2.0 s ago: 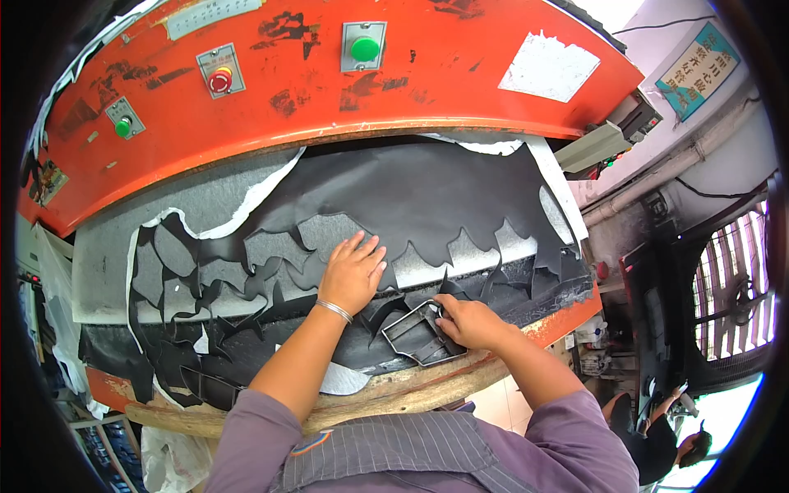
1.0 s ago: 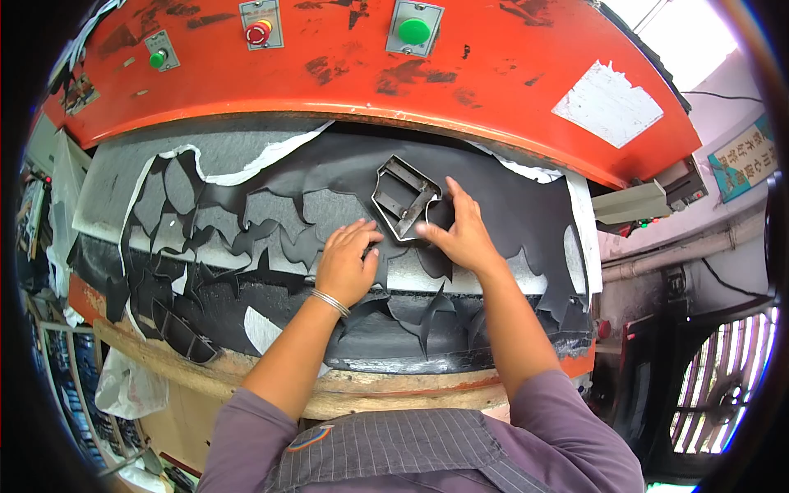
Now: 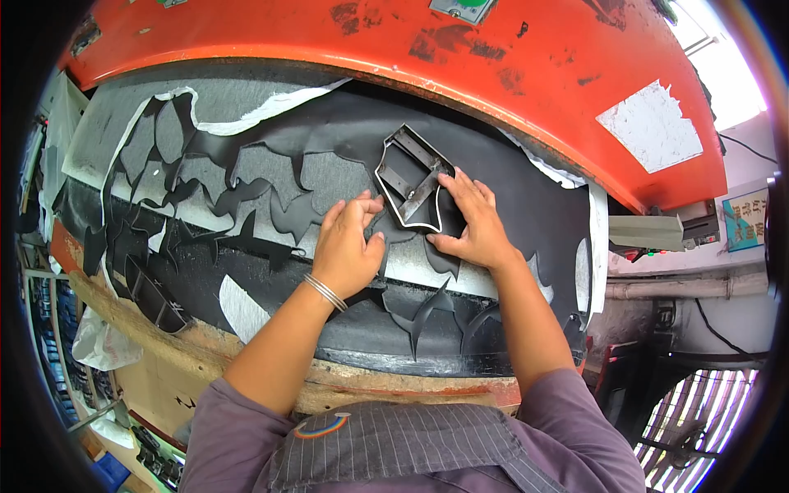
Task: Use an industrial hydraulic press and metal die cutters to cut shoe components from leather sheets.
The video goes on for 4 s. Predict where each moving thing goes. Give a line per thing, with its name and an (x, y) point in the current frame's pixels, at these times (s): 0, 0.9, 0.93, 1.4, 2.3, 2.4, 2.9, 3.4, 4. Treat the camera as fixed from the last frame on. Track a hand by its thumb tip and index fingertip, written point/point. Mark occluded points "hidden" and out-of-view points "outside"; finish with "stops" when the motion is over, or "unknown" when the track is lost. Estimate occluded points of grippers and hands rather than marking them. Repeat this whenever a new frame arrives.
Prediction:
metal die cutter with cross braces: (413, 179) hidden hidden hidden (511, 203) (520, 216) (443, 255) (465, 226) (468, 217)
right hand: (432, 240)/(441, 176) (421, 97)/(492, 100) (421, 118)/(491, 123) (384, 396)/(390, 374) (520, 232)/(499, 188) (534, 246)/(507, 207) (440, 295)/(435, 261) (446, 240)/(470, 228) (463, 258)/(480, 223)

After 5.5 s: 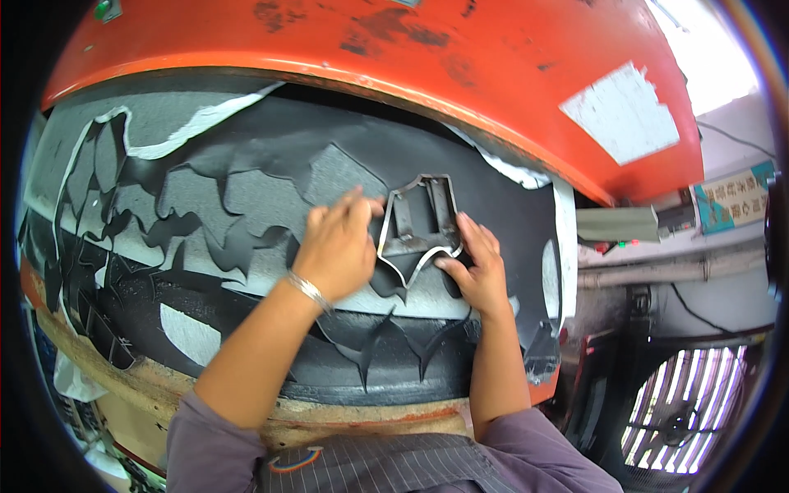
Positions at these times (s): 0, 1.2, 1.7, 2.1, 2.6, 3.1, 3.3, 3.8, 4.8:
metal die cutter with cross braces: (419, 224) (404, 232) (431, 228) (413, 223) (417, 232) (420, 243) (416, 237) (406, 217) (410, 215)
left hand: (360, 241)/(372, 213) (343, 201)/(353, 171) (342, 218)/(352, 203) (343, 234)/(356, 212) (350, 241)/(362, 215) (347, 241)/(359, 218) (343, 232)/(358, 213) (334, 220)/(347, 198) (333, 221)/(344, 191)
right hand: (438, 265)/(459, 219) (419, 218)/(399, 191) (464, 215)/(467, 225) (439, 231)/(460, 209) (427, 273)/(442, 219) (434, 283)/(441, 229) (432, 275)/(439, 216) (438, 252)/(455, 179) (435, 259)/(450, 194)

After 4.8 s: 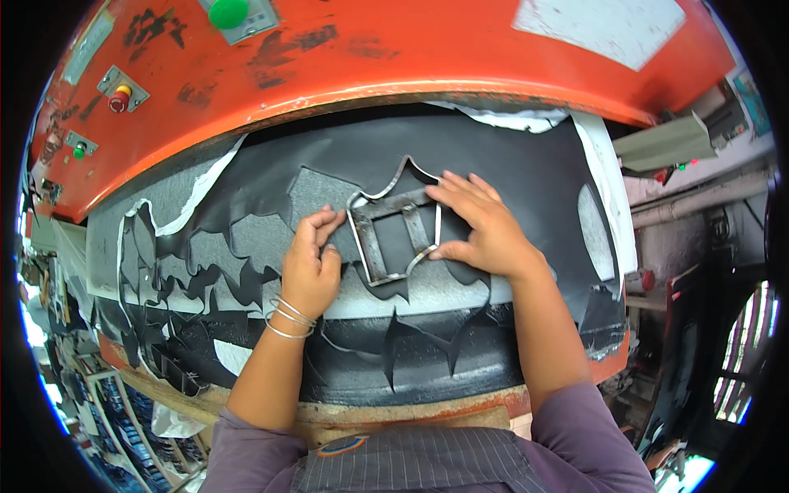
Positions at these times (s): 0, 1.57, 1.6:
metal die cutter with cross braces: (396, 224) (422, 216) (425, 215)
left hand: (329, 248)/(330, 220) (348, 259)/(350, 244) (351, 261)/(352, 245)
right hand: (436, 260)/(431, 191) (425, 194)/(428, 182) (432, 198)/(439, 188)

